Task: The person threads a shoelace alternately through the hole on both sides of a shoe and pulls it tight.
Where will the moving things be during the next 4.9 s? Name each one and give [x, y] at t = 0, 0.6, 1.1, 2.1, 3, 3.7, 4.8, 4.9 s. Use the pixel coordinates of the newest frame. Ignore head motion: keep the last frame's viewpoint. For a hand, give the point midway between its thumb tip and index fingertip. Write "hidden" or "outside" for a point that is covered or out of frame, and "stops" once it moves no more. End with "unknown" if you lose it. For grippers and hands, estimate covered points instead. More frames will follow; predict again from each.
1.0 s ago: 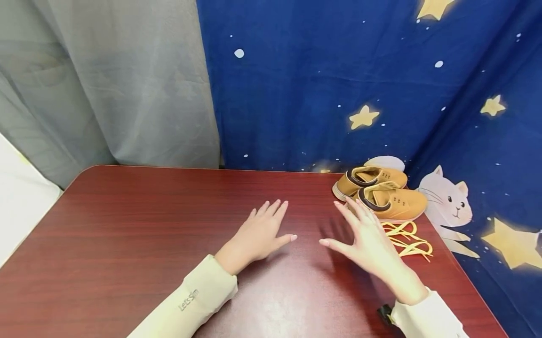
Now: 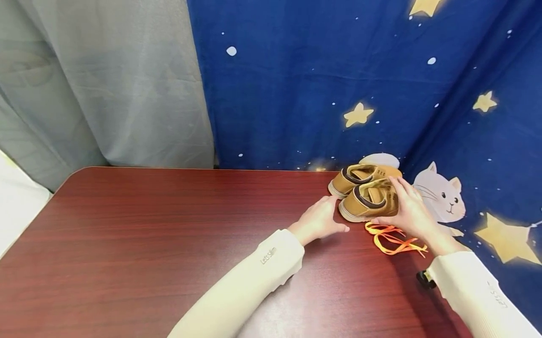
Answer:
tan leather shoe: [379, 202] [381, 199] [380, 199] [386, 198] [315, 231] [279, 242] [287, 246] [288, 245]
left hand: [340, 213] [355, 206] [354, 206] [354, 202] [277, 232] [240, 247] [268, 234] [276, 237]
right hand: [377, 199] [377, 198] [373, 201] [378, 198] [304, 229] [270, 242] [321, 231] [332, 227]

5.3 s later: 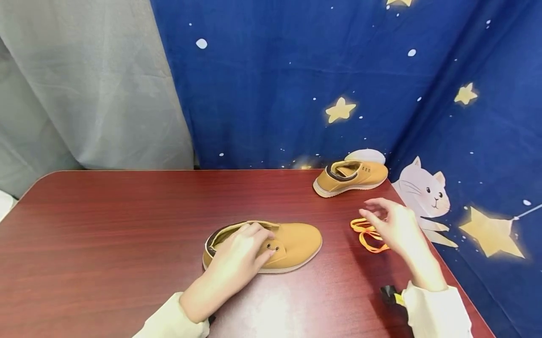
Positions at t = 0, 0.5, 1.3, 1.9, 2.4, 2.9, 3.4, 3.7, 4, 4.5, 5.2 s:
yellow shoelace: [364, 226] [374, 225] [375, 223] [375, 212] [358, 234] [310, 283] [309, 281] [313, 279] [314, 281] [311, 280] [298, 289]
right hand: [359, 209] [382, 221] [383, 231] [387, 215] [364, 230] [310, 274] [307, 271] [309, 261] [311, 262] [299, 265] [282, 272]

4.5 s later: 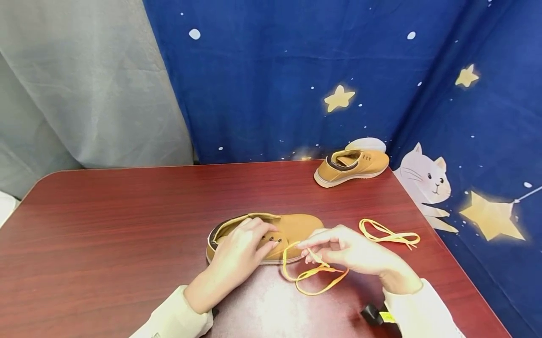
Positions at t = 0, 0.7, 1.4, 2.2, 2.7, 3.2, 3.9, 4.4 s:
yellow shoelace: [313, 269] [300, 279] [300, 288] [300, 292] [300, 292] [299, 288] [295, 282] [291, 261]
left hand: [271, 239] [271, 240] [271, 240] [269, 244] [275, 254] [276, 249] [275, 233] [257, 206]
right hand: [302, 256] [284, 263] [281, 270] [273, 266] [272, 268] [282, 253] stops

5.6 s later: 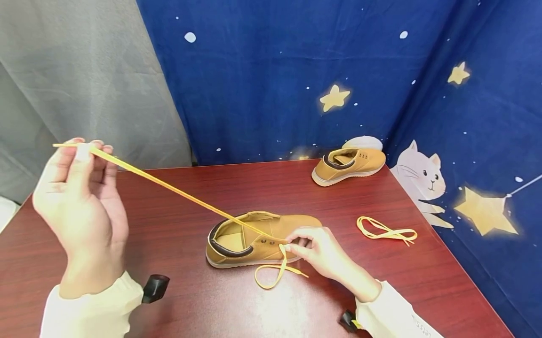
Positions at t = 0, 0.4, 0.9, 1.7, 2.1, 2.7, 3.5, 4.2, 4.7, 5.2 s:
yellow shoelace: [220, 212] [232, 237] [281, 251] [280, 253] [281, 253] [281, 253] [267, 235] [268, 235] [271, 233] [273, 226]
left hand: [86, 143] [174, 162] [263, 218] [264, 227] [262, 227] [264, 226] [254, 204] [253, 216] stops

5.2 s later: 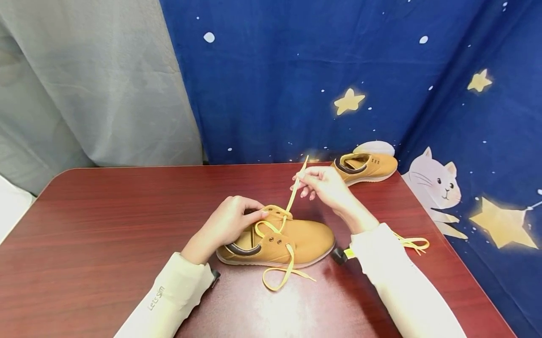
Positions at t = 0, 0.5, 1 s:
yellow shoelace: [282, 228] [285, 218] [286, 213]
right hand: [290, 179] [297, 147] [311, 132]

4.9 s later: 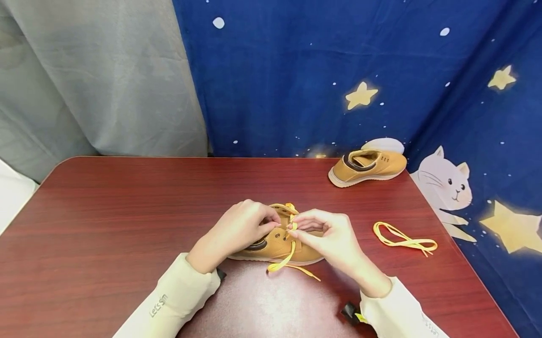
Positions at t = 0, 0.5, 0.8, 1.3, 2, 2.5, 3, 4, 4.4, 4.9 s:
left hand: [274, 226] [275, 229] [270, 237] [277, 238] [271, 225] [250, 205] [229, 181] [201, 162] [180, 149] [181, 149]
right hand: [287, 228] [282, 242] [280, 247] [281, 253] [294, 243] stops

